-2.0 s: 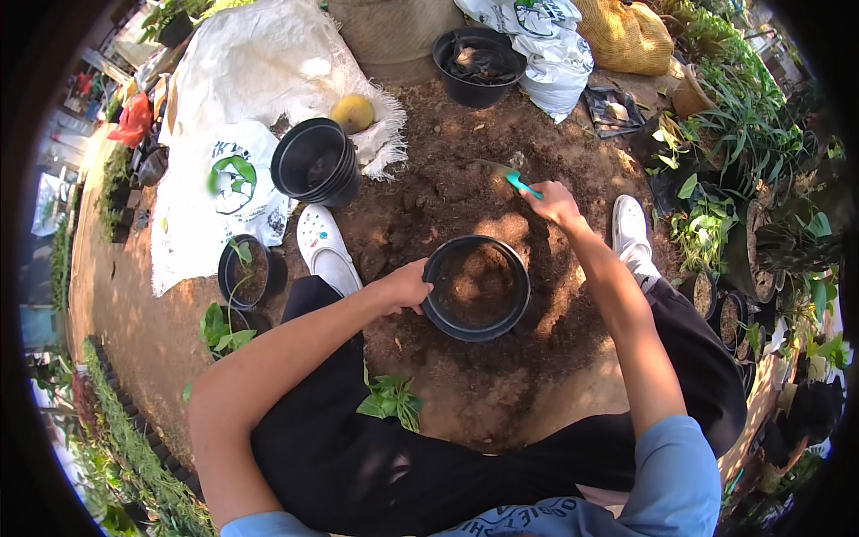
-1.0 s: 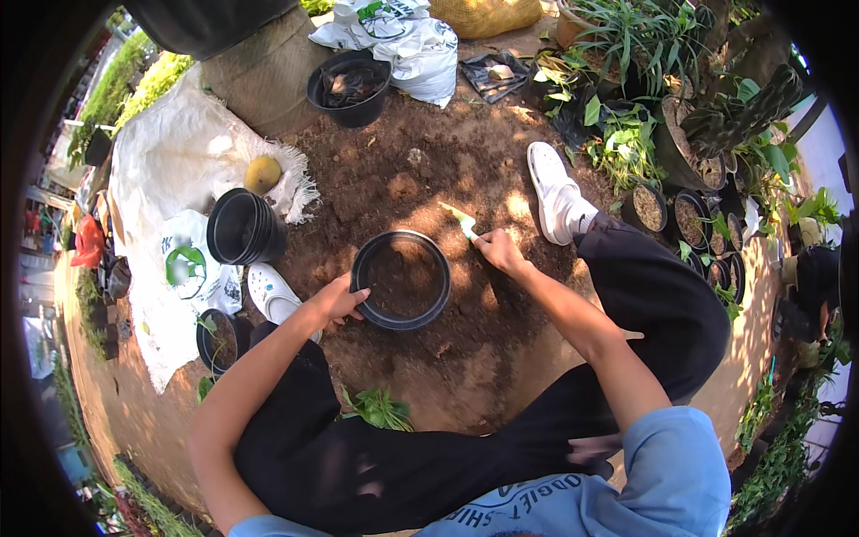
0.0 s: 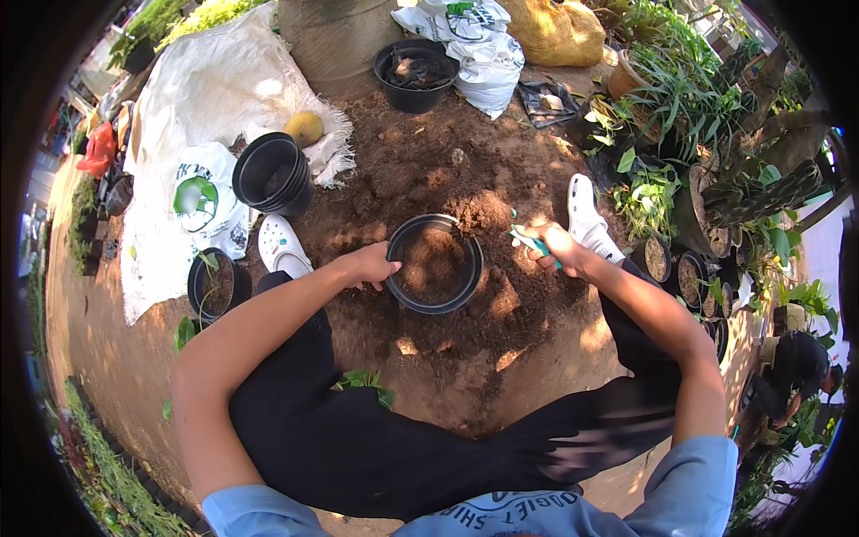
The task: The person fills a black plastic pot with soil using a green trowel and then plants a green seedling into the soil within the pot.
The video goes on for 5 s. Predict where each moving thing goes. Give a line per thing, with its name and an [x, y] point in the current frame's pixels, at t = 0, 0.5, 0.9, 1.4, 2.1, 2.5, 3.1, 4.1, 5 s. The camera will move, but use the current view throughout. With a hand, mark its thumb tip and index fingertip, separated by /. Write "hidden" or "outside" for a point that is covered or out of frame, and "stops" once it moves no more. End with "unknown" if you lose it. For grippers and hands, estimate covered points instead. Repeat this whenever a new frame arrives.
green garden trowel: [515, 232] [472, 224] [483, 240] [457, 195] [484, 248] [509, 211] [490, 235] [456, 258] [400, 121]
left hand: [400, 265]/[397, 256] [401, 262]/[395, 257] [407, 251]/[403, 245] [402, 250]/[397, 236] [402, 250]/[398, 238] [408, 247]/[401, 235] [402, 240]/[395, 232] [406, 238]/[398, 242] [410, 241]/[399, 256]
right hand: [523, 229]/[516, 246] [499, 249]/[496, 240] [535, 242]/[520, 231] [495, 188]/[495, 190] [491, 249]/[485, 259] [526, 215]/[522, 228] [547, 233]/[538, 224] [487, 256]/[481, 247] [424, 128]/[420, 123]

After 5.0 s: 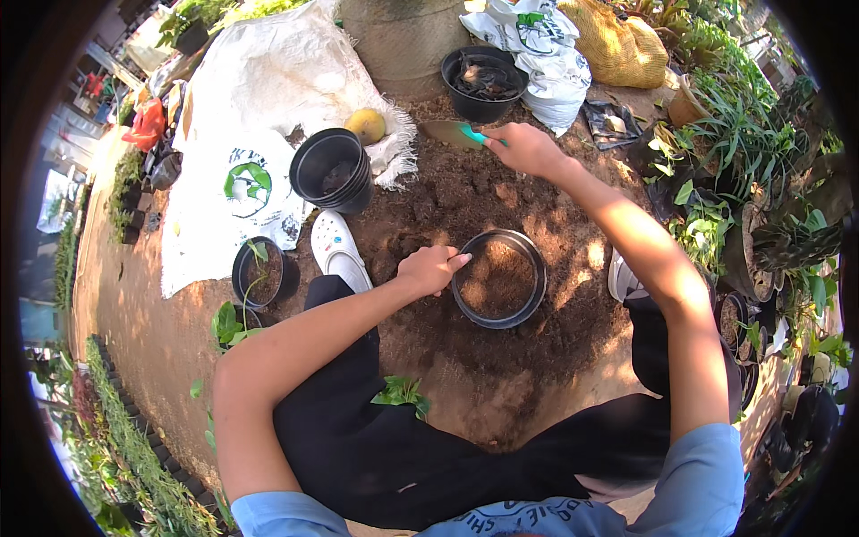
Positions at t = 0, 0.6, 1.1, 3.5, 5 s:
green garden trowel: [466, 133] [472, 141] [488, 213] [562, 268] [563, 271]
left hand: [467, 257]/[453, 269] [466, 257]/[453, 265] [464, 258]/[450, 268] outside [237, 358]/[236, 353]
right hand: [490, 143]/[485, 137] [498, 148]/[491, 145] [523, 231]/[507, 213] [590, 275]/[580, 266] [590, 280]/[587, 273]

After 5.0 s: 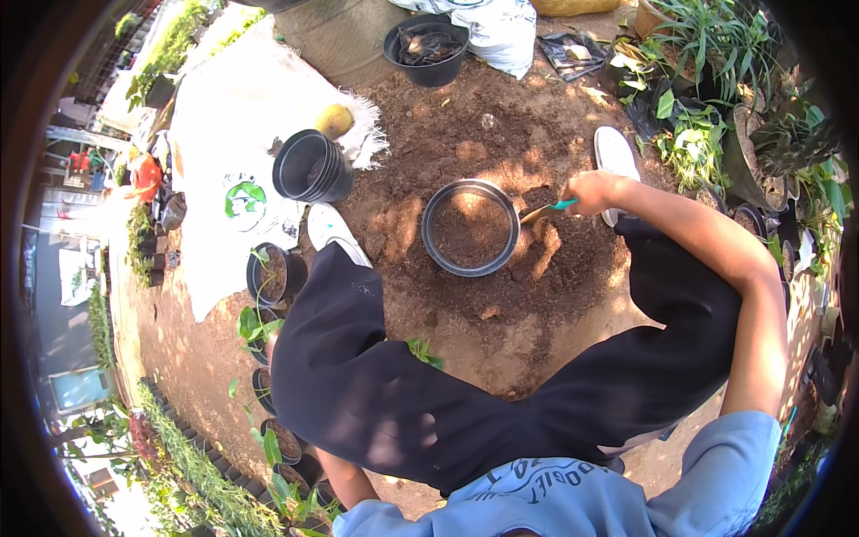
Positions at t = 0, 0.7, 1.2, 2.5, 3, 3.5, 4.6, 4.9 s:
green garden trowel: [549, 208] [491, 236] [485, 230] [489, 220] [475, 202] [486, 213] [487, 220] [489, 231]
left hand: [257, 344]/[258, 341] [440, 218]/[432, 194] [434, 220]/[434, 201] [437, 209]/[423, 212] stops
right hand: [578, 212]/[576, 206] [529, 229]/[523, 222] [524, 223]/[519, 215] [523, 222]/[521, 210] [523, 211]/[519, 200] [526, 215]/[520, 206] [516, 221]/[513, 213] [519, 230]/[511, 220]

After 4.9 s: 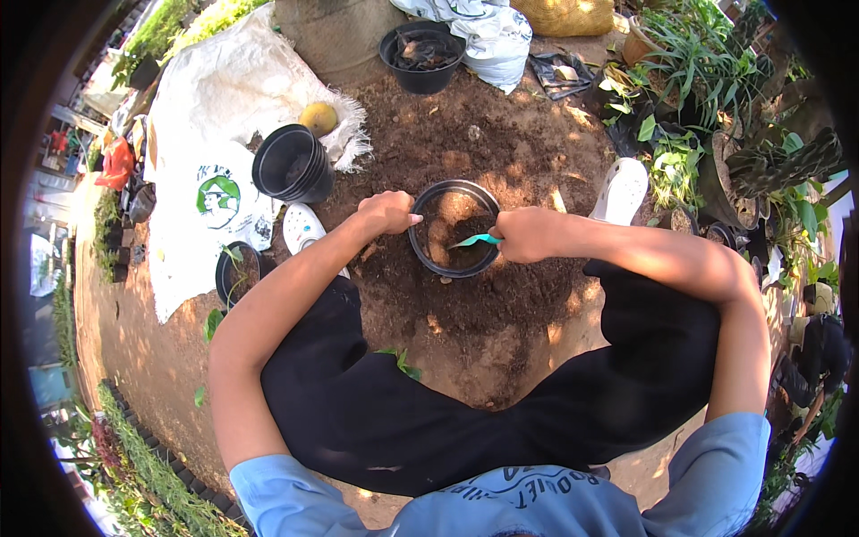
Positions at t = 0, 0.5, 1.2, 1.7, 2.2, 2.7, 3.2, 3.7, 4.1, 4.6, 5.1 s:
green garden trowel: [475, 240] [470, 233] [466, 231] [477, 224] [480, 235] [468, 214] [463, 223] [462, 215] [481, 213] [467, 235] [472, 221]
right hand: [506, 240]/[497, 230] [503, 240]/[511, 240] [496, 233]/[508, 245] [515, 228]/[518, 216] [511, 234]/[511, 221] [500, 213]/[499, 209] [499, 234]/[497, 223] [500, 224]/[490, 217] [513, 219]/[506, 208] [505, 233]/[490, 226] [505, 225]/[500, 213]

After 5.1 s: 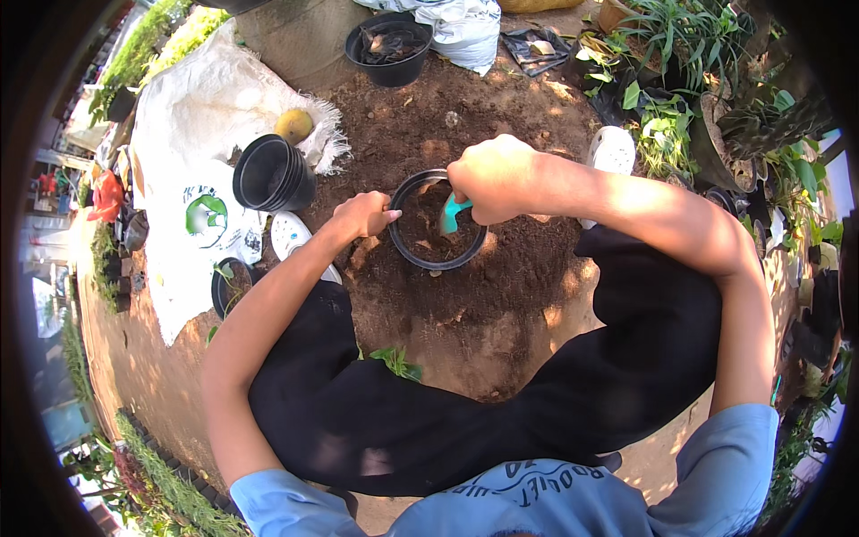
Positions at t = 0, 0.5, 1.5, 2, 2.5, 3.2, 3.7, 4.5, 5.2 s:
green garden trowel: [450, 212] [447, 213] [444, 211] [466, 222] [459, 217] [455, 217] [437, 210] [448, 209] [454, 216]

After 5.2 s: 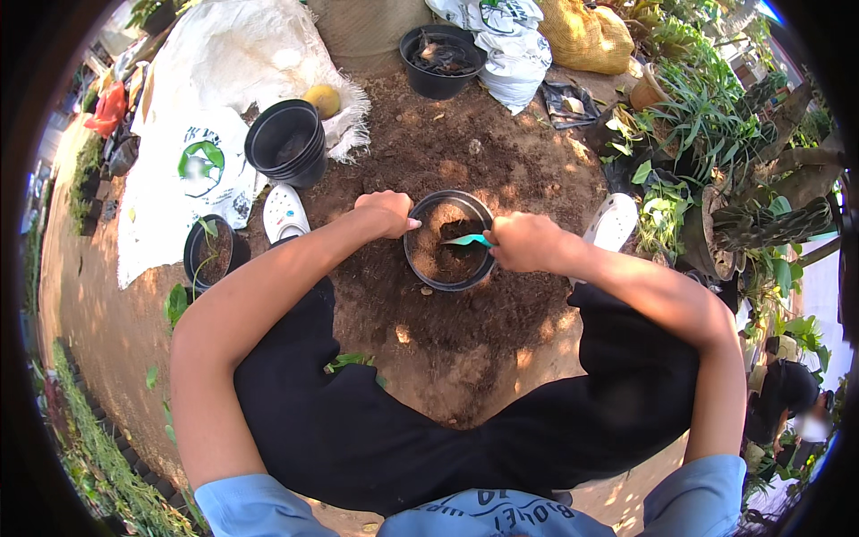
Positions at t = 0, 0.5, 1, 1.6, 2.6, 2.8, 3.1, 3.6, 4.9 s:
green garden trowel: [467, 240] [459, 250] [461, 233] [461, 258] [466, 241] [453, 232] [459, 232] [474, 247] [469, 248]
left hand: [415, 227]/[402, 217] [411, 228]/[400, 217] [409, 226]/[396, 218] [409, 224]/[394, 217] [404, 222]/[386, 220] [402, 223]/[383, 220] [403, 223]/[384, 221] [401, 222]/[386, 216] [408, 223]/[391, 213]
right hand: [488, 244]/[497, 240] [491, 256]/[493, 247] [496, 246]/[503, 240] [491, 261]/[494, 256] [494, 247]/[492, 238] [487, 244]/[484, 233] [482, 241]/[489, 230] [497, 237]/[497, 232] [504, 251]/[502, 259]

